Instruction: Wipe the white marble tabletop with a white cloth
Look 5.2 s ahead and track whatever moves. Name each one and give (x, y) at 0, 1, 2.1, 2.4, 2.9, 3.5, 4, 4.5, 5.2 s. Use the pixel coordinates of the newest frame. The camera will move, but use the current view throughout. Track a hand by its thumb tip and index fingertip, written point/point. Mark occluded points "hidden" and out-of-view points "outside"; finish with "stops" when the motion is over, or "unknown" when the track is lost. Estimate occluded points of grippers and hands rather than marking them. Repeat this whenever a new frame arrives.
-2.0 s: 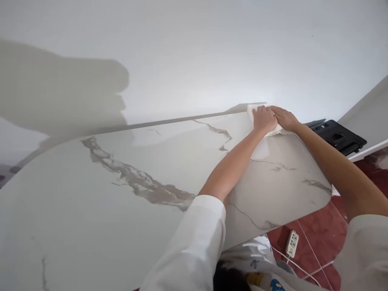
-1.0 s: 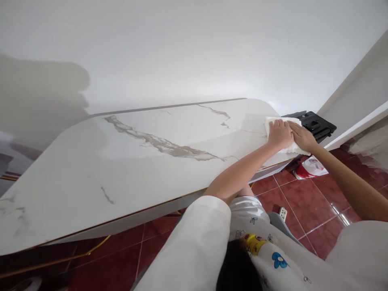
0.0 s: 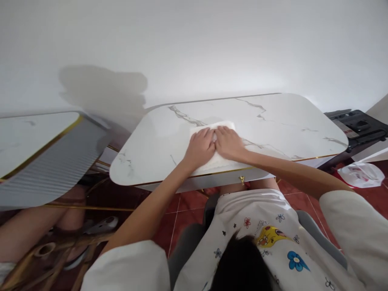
white cloth: (213, 147) (147, 137) (154, 120) (144, 133) (132, 163) (159, 153) (172, 122) (176, 111) (170, 127)
left hand: (212, 141)/(216, 131) (143, 134)/(148, 125) (151, 117)/(157, 110) (141, 131)/(148, 121) (127, 160)/(135, 145) (157, 143)/(167, 136) (167, 115)/(171, 109) (171, 106)/(177, 101) (166, 122)/(171, 114)
right hand: (215, 140)/(211, 133) (144, 129)/(147, 125) (152, 113)/(155, 109) (141, 128)/(146, 120) (126, 156)/(132, 143) (160, 143)/(165, 137) (168, 115)/(172, 111) (172, 104)/(176, 103) (168, 122)/(172, 114)

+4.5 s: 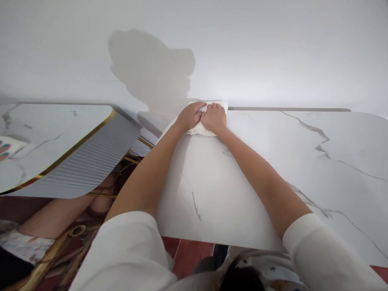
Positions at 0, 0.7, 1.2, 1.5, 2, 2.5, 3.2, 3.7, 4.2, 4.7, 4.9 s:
white cloth: (207, 118) (199, 140) (186, 180) (200, 192) (227, 153) (230, 122) (231, 118) (231, 146) (225, 193) (255, 198) (256, 172)
left hand: (203, 113)/(210, 106) (196, 135)/(203, 124) (179, 175)/(186, 156) (195, 187)/(201, 165) (223, 150)/(229, 138) (226, 115)/(231, 110) (228, 111)/(233, 108) (227, 139)/(233, 133) (220, 187)/(223, 168) (252, 191)/(256, 174) (254, 165)/(257, 157)
right hand: (204, 111)/(208, 108) (198, 136)/(204, 125) (181, 177)/(188, 157) (198, 190)/(202, 167) (227, 149)/(228, 138) (230, 114)/(230, 111) (232, 111)/(232, 108) (231, 140)/(232, 132) (226, 190)/(226, 168) (262, 193)/(255, 171) (261, 166)/(255, 151)

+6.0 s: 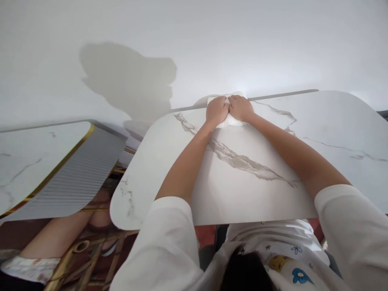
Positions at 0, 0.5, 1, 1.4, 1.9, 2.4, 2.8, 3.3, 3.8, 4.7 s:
white cloth: (228, 110) (231, 124) (230, 164) (242, 184) (259, 168) (251, 123) (247, 109) (247, 110) (250, 134) (265, 184)
left hand: (225, 103)/(230, 101) (227, 119)/(233, 114) (225, 159)/(230, 147) (238, 181)/(242, 164) (256, 162)/(260, 152) (249, 116)/(252, 112) (244, 102)/(248, 97) (245, 106)/(250, 100) (248, 128)/(253, 124) (265, 177)/(262, 158)
right hand: (230, 103)/(229, 102) (233, 119)/(231, 113) (231, 159)/(229, 146) (246, 180)/(240, 161) (264, 162)/(256, 145) (255, 117)/(248, 110) (249, 101)/(245, 99) (250, 104)/(247, 100) (253, 128)/(249, 120) (271, 178)/(263, 158)

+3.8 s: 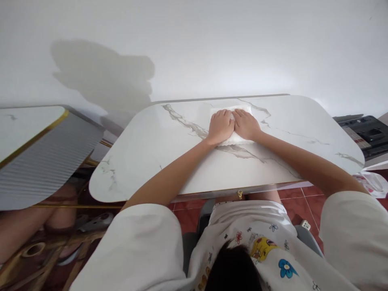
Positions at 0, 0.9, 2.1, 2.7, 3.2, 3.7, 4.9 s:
white cloth: (232, 125) (242, 163) (246, 106) (243, 105) (248, 119) (253, 145) (260, 116)
left hand: (230, 120)/(235, 117) (241, 157)/(241, 143) (245, 100)/(248, 98) (245, 98)/(247, 97) (247, 113)/(250, 112) (251, 141)/(253, 132) (259, 110)/(261, 109)
right hand: (235, 120)/(232, 114) (246, 157)/(241, 143) (249, 101)/(245, 96) (248, 99)/(243, 95) (251, 114)/(247, 108) (256, 142)/(250, 130) (262, 112)/(257, 106)

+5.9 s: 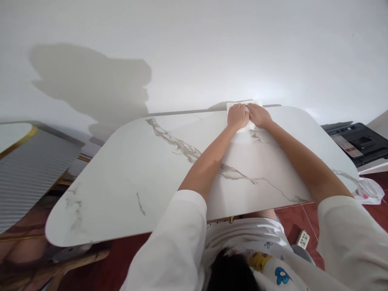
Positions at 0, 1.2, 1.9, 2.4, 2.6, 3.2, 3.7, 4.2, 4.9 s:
white cloth: (244, 116) (262, 174) (277, 152) (258, 125) (254, 118) (251, 115) (257, 134) (265, 169) (290, 155)
left hand: (245, 111)/(247, 109) (261, 169)/(262, 156) (279, 146)/(279, 140) (259, 119)/(261, 116) (255, 113)/(257, 110) (254, 110)/(255, 108) (260, 129)/(260, 125) (266, 164)/(265, 151) (296, 151)/(290, 143)
right hand: (249, 111)/(244, 107) (266, 169)/(260, 153) (282, 146)/(273, 136) (260, 118)/(256, 113) (256, 112)/(252, 107) (257, 110)/(253, 104) (262, 129)/(256, 121) (270, 164)/(263, 149) (296, 150)/(286, 138)

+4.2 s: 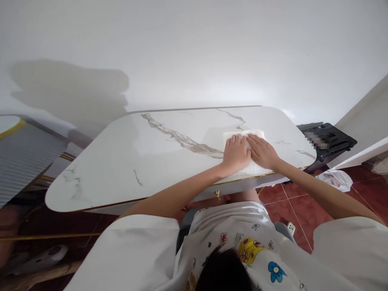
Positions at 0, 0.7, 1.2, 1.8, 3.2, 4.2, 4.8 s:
white cloth: (246, 153) (267, 143) (256, 122) (250, 112) (262, 147) (276, 132) (257, 116)
left hand: (245, 147)/(246, 139) (270, 138)/(266, 133) (258, 118)/(256, 116) (251, 108)/(251, 106) (266, 143)/(262, 135) (276, 127)/(274, 126) (258, 109)/(257, 110)
right hand: (249, 147)/(244, 138) (271, 138)/(264, 130) (259, 118)/(253, 113) (252, 107)/(248, 103) (267, 142)/(259, 133) (278, 128)/(272, 122) (260, 109)/(256, 107)

